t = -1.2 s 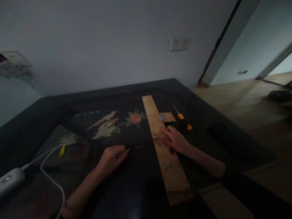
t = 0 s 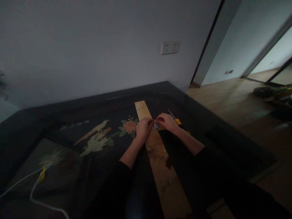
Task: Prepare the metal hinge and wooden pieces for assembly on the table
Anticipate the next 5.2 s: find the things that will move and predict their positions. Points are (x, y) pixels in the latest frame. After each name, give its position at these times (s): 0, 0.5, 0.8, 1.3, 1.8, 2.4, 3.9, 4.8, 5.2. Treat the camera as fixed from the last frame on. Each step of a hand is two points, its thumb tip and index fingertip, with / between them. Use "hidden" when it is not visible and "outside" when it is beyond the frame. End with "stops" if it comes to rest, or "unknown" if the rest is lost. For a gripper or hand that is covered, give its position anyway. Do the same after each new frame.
left hand: (152, 123)/(153, 123) (153, 123)/(153, 123) (153, 122)/(153, 123) (154, 120)/(153, 119) (149, 123)/(152, 122) (156, 128)/(156, 125) (156, 128)/(156, 122) (157, 125)/(155, 126) (151, 123)/(151, 122)
right hand: (157, 122)/(156, 121) (156, 121)/(156, 122) (157, 121)/(156, 122) (157, 121)/(156, 122) (157, 122)/(155, 122) (157, 129)/(154, 122) (157, 129)/(155, 124) (158, 129)/(154, 123) (152, 129)/(156, 127)

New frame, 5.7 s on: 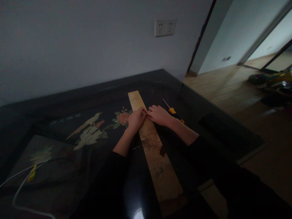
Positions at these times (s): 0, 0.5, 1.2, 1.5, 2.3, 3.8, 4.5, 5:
left hand: (145, 114)/(145, 113) (145, 114)/(145, 113) (149, 113)/(152, 114) (150, 112)/(150, 115) (145, 126)/(143, 122) (147, 112)/(149, 116) (151, 117)/(149, 110) (153, 118)/(149, 111)
right hand: (147, 117)/(147, 115) (148, 114)/(146, 113) (147, 114)/(149, 115) (149, 111)/(150, 110) stops

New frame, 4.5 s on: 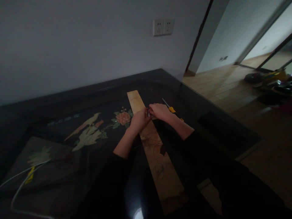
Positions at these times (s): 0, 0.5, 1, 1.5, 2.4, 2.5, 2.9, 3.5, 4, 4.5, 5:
left hand: (151, 116)/(149, 110) (153, 117)/(148, 110) (153, 117)/(148, 111) (152, 117)/(149, 110) (146, 108)/(150, 110) (146, 108)/(151, 110) (147, 111)/(149, 113) (155, 119)/(153, 113) (155, 119)/(152, 114) (153, 118)/(151, 114) (147, 108)/(149, 107)
right hand: (149, 110)/(150, 110) (150, 110)/(150, 110) (150, 110)/(150, 109) (151, 110)/(151, 110) (145, 110)/(145, 110) (146, 110)/(146, 111) (151, 110)/(152, 110) (152, 115)/(153, 115) (153, 115)/(151, 115) (154, 114)/(154, 114) (150, 111)/(149, 111)

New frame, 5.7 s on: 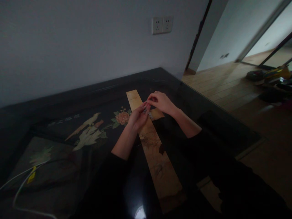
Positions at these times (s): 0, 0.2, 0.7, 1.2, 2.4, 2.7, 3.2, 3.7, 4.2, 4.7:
metal hinge: (150, 114) (150, 114) (150, 114) (150, 115) (142, 114) (110, 132) (101, 136) stops
bunch of small screws: (144, 112) (138, 111) hidden hidden hidden hidden hidden hidden hidden hidden
left hand: (145, 108)/(147, 101) (139, 109)/(139, 102) (84, 137)/(88, 134) (89, 140)/(93, 135) (95, 143)/(97, 133) (93, 143)/(99, 137) (84, 143)/(89, 132) (88, 141)/(94, 136) (89, 140)/(92, 135) (114, 146)/(118, 137)
right hand: (147, 102)/(148, 102) (149, 101)/(149, 101) (149, 109)/(149, 109) (153, 120)/(148, 113) (142, 113)/(142, 111) (115, 128)/(109, 129) (98, 132)/(98, 130) (92, 138)/(92, 131) (126, 125)/(126, 126) (168, 150)/(163, 144)

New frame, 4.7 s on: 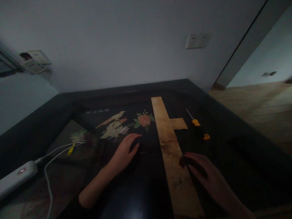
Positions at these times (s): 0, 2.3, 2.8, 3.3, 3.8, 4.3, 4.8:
long wooden plank: (168, 141) (90, 143) (94, 142) (97, 142) stops
small wooden block: (178, 123) (175, 123) (174, 124) (160, 123) (126, 118) stops
left hand: (137, 144)/(141, 137) (83, 162)/(83, 148) (97, 162)/(87, 147) (97, 163)/(89, 148) (100, 166)/(95, 149) (102, 166)/(97, 150) (100, 163)/(96, 148)
right hand: (191, 165)/(185, 157) (170, 127)/(172, 119) (169, 127)/(171, 120) (156, 128)/(158, 120) (124, 122)/(129, 115) (120, 123)/(124, 115) (153, 119)/(152, 112)

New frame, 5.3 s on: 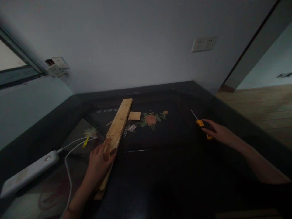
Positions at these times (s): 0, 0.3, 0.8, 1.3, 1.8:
yellow and black screwdriver: (203, 127) (192, 128) (144, 135) (132, 135) (130, 136)
left hand: (113, 152)/(108, 141) (114, 152)/(109, 140) (114, 151)/(109, 140) (114, 152)/(110, 140) (123, 159)/(129, 147)
right hand: (202, 128)/(202, 121) (192, 131)/(187, 128) (142, 139)/(142, 139) (126, 140)/(130, 137) (132, 119)/(132, 118)

